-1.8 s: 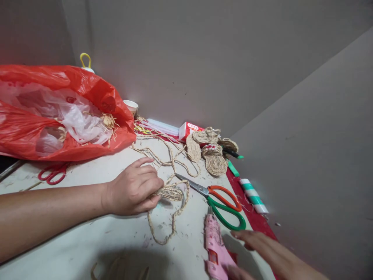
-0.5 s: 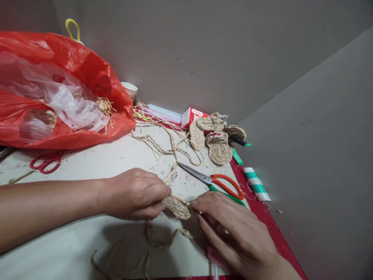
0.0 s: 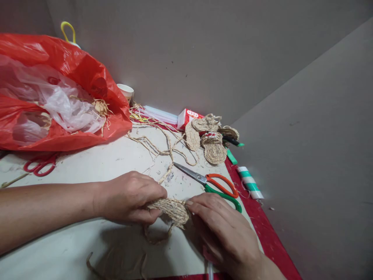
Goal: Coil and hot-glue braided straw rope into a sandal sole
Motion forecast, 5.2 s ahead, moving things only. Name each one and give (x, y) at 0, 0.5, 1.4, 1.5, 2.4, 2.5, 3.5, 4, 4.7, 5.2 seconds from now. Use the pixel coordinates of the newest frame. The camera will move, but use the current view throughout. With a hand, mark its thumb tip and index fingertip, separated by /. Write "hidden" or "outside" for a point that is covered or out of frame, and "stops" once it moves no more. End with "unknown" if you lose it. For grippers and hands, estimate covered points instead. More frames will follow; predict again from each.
coiled straw sole with trailing braided rope: (172, 209) (172, 206) (168, 187) (167, 186) (190, 191) (190, 191) (195, 202) (187, 202) (192, 225) (187, 204)
left hand: (159, 209)/(159, 207) (159, 205)/(161, 206) (157, 192)/(161, 187) (156, 191)/(161, 186) (174, 199)/(184, 185) (177, 199)/(185, 186) unknown
right hand: (198, 217)/(186, 210) (200, 219)/(189, 208) (184, 207)/(184, 198) (185, 206)/(183, 197) (209, 209)/(233, 195) (210, 208)/(221, 185) (231, 208)/(218, 183) (214, 205)/(208, 185) (206, 215)/(206, 199) (198, 211)/(194, 196)

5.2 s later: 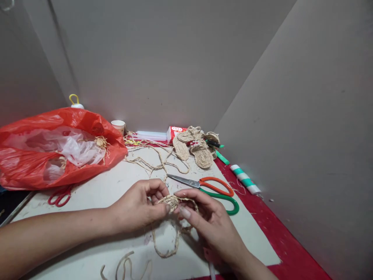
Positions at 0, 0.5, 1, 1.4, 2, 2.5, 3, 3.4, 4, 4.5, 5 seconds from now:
coiled straw sole with trailing braided rope: (170, 204) (168, 207) (167, 208) (168, 203) (168, 204) (169, 202) (166, 200) (166, 200) (170, 201) (165, 210) (165, 215)
left hand: (177, 210)/(170, 206) (168, 209)/(167, 206) (173, 211)/(168, 206) (171, 202)/(165, 200) (170, 202)/(166, 200) (169, 200)/(170, 196) (166, 195)/(166, 193) (169, 195)/(167, 192) (174, 195)/(171, 194) (171, 189)/(165, 197) (173, 192)/(164, 201)
right hand: (178, 208)/(175, 198) (185, 209)/(176, 203) (187, 217)/(173, 208) (182, 210)/(179, 197) (180, 206)/(173, 202) (178, 212)/(172, 200) (177, 211)/(167, 197) (166, 211)/(166, 227) (166, 204)/(161, 226) (170, 203)/(164, 225) (170, 210)/(165, 233)

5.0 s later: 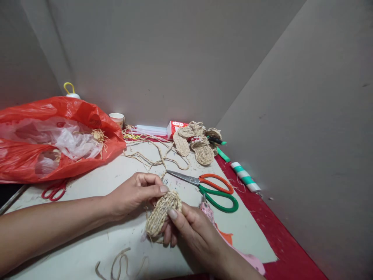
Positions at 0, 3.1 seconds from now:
pink hot glue gun: (220, 233) (260, 226)
coiled straw sole with trailing braided rope: (163, 213) (155, 204)
left hand: (172, 189)/(162, 198) (166, 210)/(161, 201)
right hand: (169, 208)/(162, 231) (222, 233)/(214, 206)

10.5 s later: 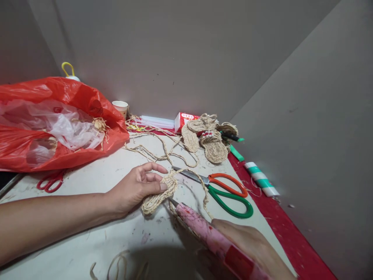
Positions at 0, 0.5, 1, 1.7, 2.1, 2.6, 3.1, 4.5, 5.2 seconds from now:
coiled straw sole with trailing braided rope: (160, 194) (159, 184) (159, 177) (164, 186) (157, 199) (157, 197) (156, 193) (162, 196) (161, 191)
left hand: (170, 186)/(166, 174) (167, 180)/(161, 168) (157, 181)/(159, 166) (164, 190)/(164, 169) (170, 191)/(175, 174) (170, 189)/(172, 172) (168, 182)/(168, 164) (168, 189)/(173, 170) (166, 184)/(170, 167)

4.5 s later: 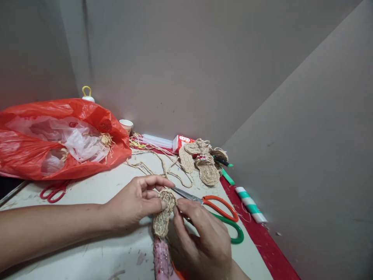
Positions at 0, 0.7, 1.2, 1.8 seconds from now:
coiled straw sole with trailing braided rope: (164, 212) (163, 207) stops
left hand: (170, 206)/(174, 189) (168, 201)/(172, 185) (168, 198)/(171, 185) (164, 195)/(167, 184)
right hand: (180, 216)/(174, 216) (180, 208)/(173, 202) (179, 207)/(172, 199) (168, 215)/(169, 196)

